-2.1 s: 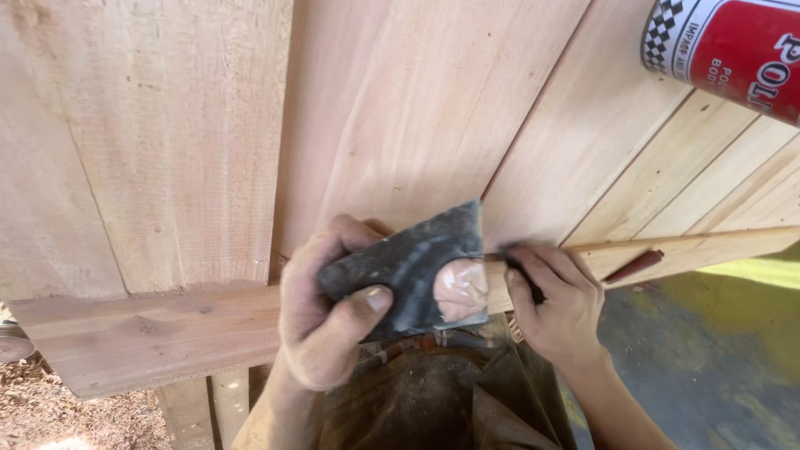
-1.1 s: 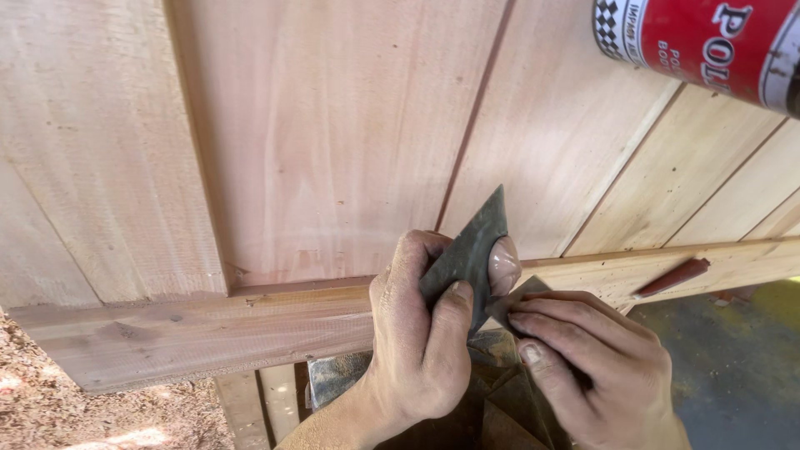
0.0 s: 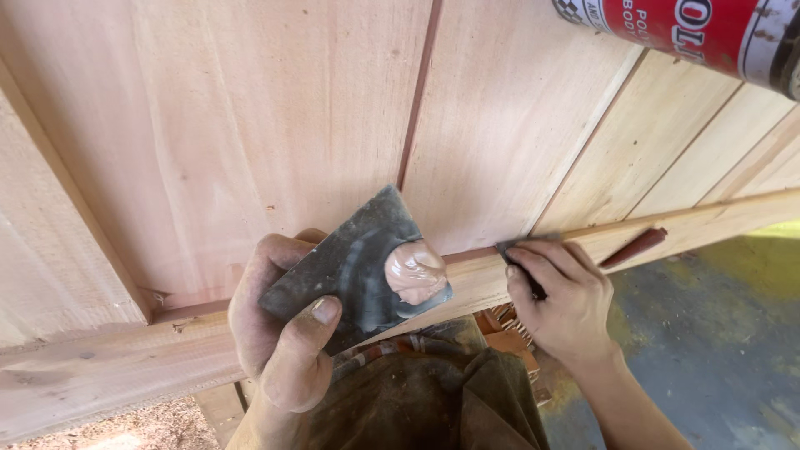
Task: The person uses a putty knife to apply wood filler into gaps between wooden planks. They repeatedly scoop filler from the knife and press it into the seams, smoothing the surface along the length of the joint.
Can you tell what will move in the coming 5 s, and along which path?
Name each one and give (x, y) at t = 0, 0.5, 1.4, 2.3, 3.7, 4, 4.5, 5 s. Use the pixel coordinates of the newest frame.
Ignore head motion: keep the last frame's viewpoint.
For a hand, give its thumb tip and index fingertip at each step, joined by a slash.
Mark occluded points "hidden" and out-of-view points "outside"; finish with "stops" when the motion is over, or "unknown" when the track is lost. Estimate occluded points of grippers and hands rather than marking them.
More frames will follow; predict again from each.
dark metal scraper with a blob of pink filler: (360, 273) (350, 270) (265, 276) (329, 330) (475, 248) (574, 231) (592, 266) (465, 256)
dark metal putty spreader blade: (525, 260) (558, 240) (474, 268) (558, 300) hidden (621, 247) (616, 267) (579, 248)
left hand: (324, 304)/(324, 273) (311, 303)/(311, 267) (213, 323)/(225, 280) (292, 365)/(298, 322) (482, 248)/(461, 218) (568, 254)/(551, 224) (586, 295)/(575, 270) (438, 290)/(430, 253)
right hand: (513, 252)/(512, 241) (551, 231)/(538, 222) (457, 258)/(463, 240) (562, 299)/(548, 287) (597, 261)/(600, 234) (611, 281)/(618, 261) (600, 295)/(610, 276) (578, 258)/(568, 239)

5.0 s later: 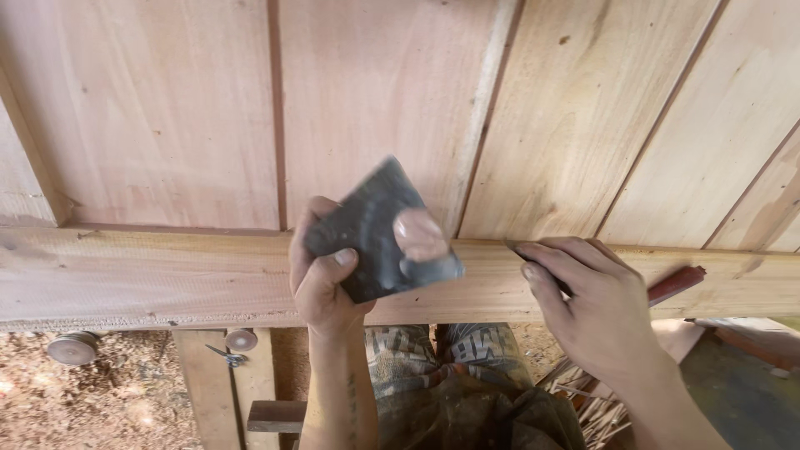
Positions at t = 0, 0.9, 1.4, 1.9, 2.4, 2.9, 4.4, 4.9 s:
dark metal scraper with a blob of pink filler: (381, 235) (384, 297) (383, 293) (459, 292) (457, 276) (455, 270) (411, 283) (401, 274)
dark metal putty spreader blade: (538, 262) (564, 250) (539, 257) (562, 262) (596, 237) (626, 231) (515, 238) (504, 267)
left hand: (344, 261)/(345, 225) (342, 287)/(370, 266) (343, 285)/(366, 262) (417, 285)/(446, 264) (421, 271)/(441, 249) (423, 260)/(439, 229) (374, 271)/(400, 243) (362, 276)/(394, 239)
right hand: (534, 272)/(528, 253) (539, 249)/(536, 250) (534, 258)/(533, 254) (558, 251)/(554, 241) (577, 234)/(577, 226) (609, 229)/(600, 230) (507, 240)/(509, 223) (497, 275)/(502, 281)

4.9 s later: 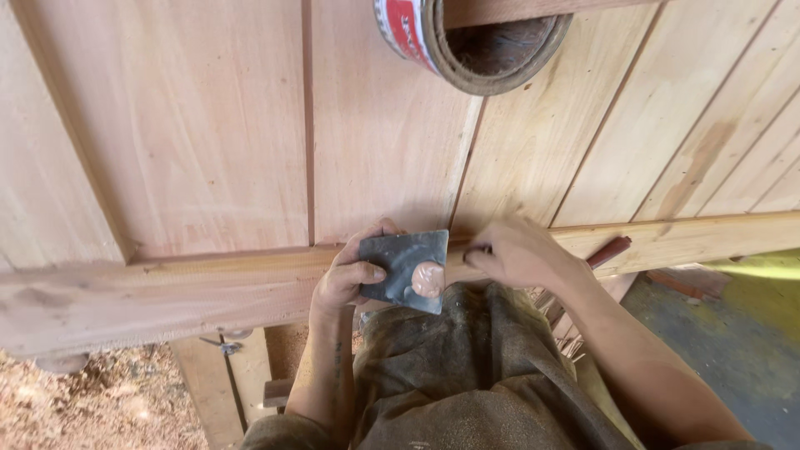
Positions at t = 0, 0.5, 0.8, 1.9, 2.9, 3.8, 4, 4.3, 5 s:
dark metal scraper with a blob of pink filler: (405, 269) (507, 248) (587, 250) (605, 156) (619, 159) (603, 160) (597, 158) (603, 161) (609, 161)
dark metal putty spreader blade: (480, 250) (588, 278) (645, 269) (589, 230) hidden (631, 224) (597, 245) (662, 231) (663, 242)
left hand: (375, 274)/(396, 241) (486, 265)/(494, 233) (573, 271)/(576, 237) (574, 156)/(591, 132) (591, 154)/(609, 136) (577, 154)/(594, 135) (572, 149)/(585, 129) (577, 150)/(588, 130) (583, 153)/(597, 130)
right hand: (475, 257)/(479, 261) (577, 299)/(578, 278) (627, 290)/(633, 271) (566, 243)/(562, 229) (588, 251)/(586, 240) (620, 229)/(618, 225) (604, 244)/(607, 251) (654, 227)/(645, 221) (657, 240)/(649, 230)

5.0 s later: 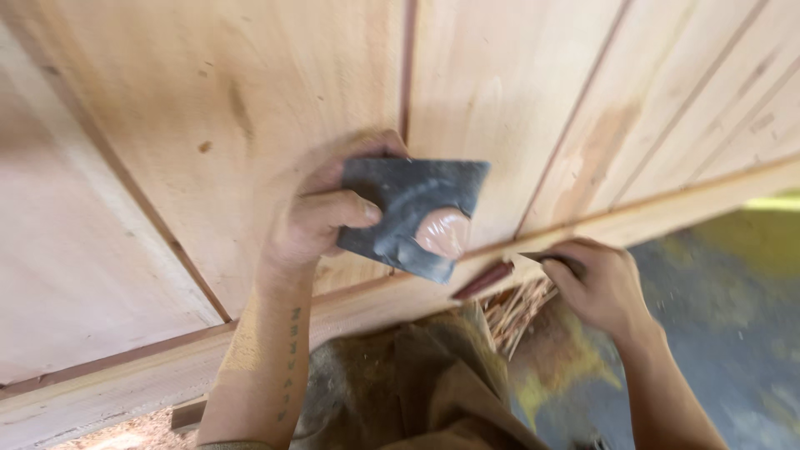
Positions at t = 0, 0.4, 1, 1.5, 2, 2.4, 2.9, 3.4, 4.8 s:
dark metal scraper with a blob of pink filler: (412, 212) (418, 209) (427, 209) (430, 206) (504, 230) (579, 233) (605, 237) (577, 207) (544, 209)
dark metal putty spreader blade: (551, 260) (486, 261) (433, 281) (452, 296) (591, 250) (590, 296) (661, 260) (606, 281) (615, 226)
left hand: (363, 213)/(401, 160) (366, 210)/(404, 157) (383, 209)/(420, 175) (392, 210)/(428, 172) (484, 241)/(492, 216) (559, 236)/(564, 222) (591, 236)/(595, 218) (568, 221)/(566, 202) (520, 208)/(530, 185)
right hand: (543, 259)/(537, 242) (474, 266)/(473, 251) (421, 276)/(425, 259) (447, 302)/(443, 293) (658, 236)/(609, 215) (622, 283)/(591, 279) (642, 295)/(653, 271) (606, 298)/(601, 275) (616, 228)/(605, 217)

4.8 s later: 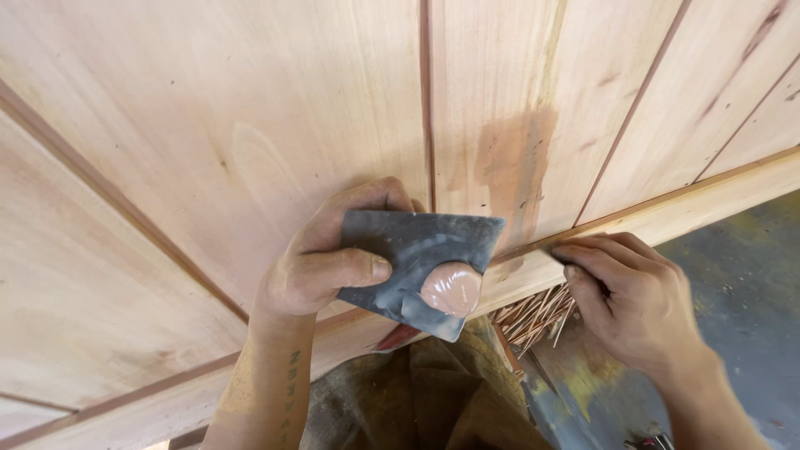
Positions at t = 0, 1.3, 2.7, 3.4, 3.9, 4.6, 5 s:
dark metal scraper with a blob of pink filler: (419, 266) (420, 265) (408, 249) (611, 225) (714, 174) (734, 120) (746, 119)
dark metal putty spreader blade: (569, 257) (612, 235) (476, 302) (728, 235) (729, 233) (625, 217) (629, 247)
left hand: (372, 275)/(409, 231) (375, 272)/(412, 231) (368, 279)/(401, 222) (574, 236)/(603, 194) (688, 189)/(697, 158) (667, 146)/(724, 101) (675, 139)/(725, 101)
right hand: (567, 261)/(557, 245) (601, 238)/(598, 231) (466, 290)/(464, 274) (678, 289)/(701, 264) (720, 265)/(717, 244) (593, 243)/(590, 226) (621, 254)/(609, 246)

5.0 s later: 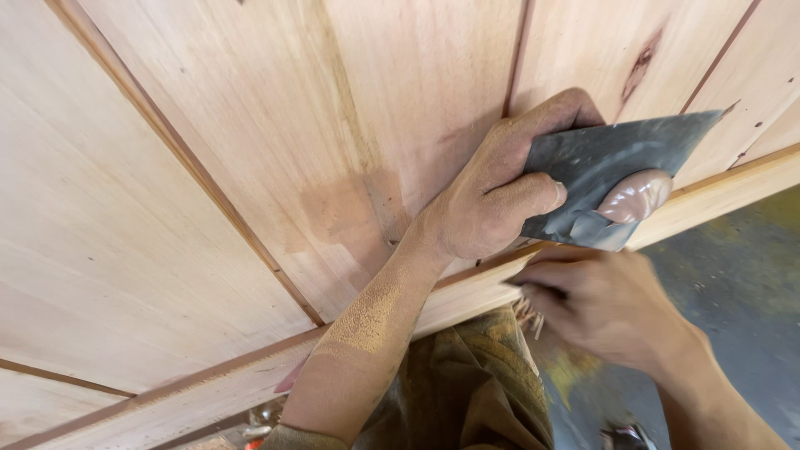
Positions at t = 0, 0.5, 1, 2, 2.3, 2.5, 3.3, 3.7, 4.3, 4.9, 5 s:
dark metal scraper with a blob of pink filler: (610, 179) (605, 167) (602, 164) (605, 189) (628, 191) (616, 201) (599, 203) (585, 208) (596, 240) (541, 250) (538, 251)
dark metal putty spreader blade: (538, 286) (527, 265) (559, 252) (652, 245) (640, 238) (635, 235) (639, 222) (665, 223) (667, 294) (639, 228) (630, 223)
left hand: (541, 197)/(593, 156) (546, 181)/(584, 138) (539, 184)/(580, 139) (549, 215)/(588, 163) (567, 221)/(607, 167) (563, 224)/(600, 173) (549, 228)/(586, 175) (544, 237)/(573, 188) (565, 245)/(577, 223) (516, 270)/(526, 236) (517, 271)/(526, 236)
right hand: (528, 294)/(519, 284) (525, 270)/(524, 256) (550, 260)/(549, 242) (617, 234)/(619, 224) (588, 238)/(621, 234) (617, 243)/(624, 234) (618, 237)/(640, 237) (694, 212)/(670, 201) (730, 274)/(681, 267) (642, 246)/(640, 227) (634, 242)/(626, 224)

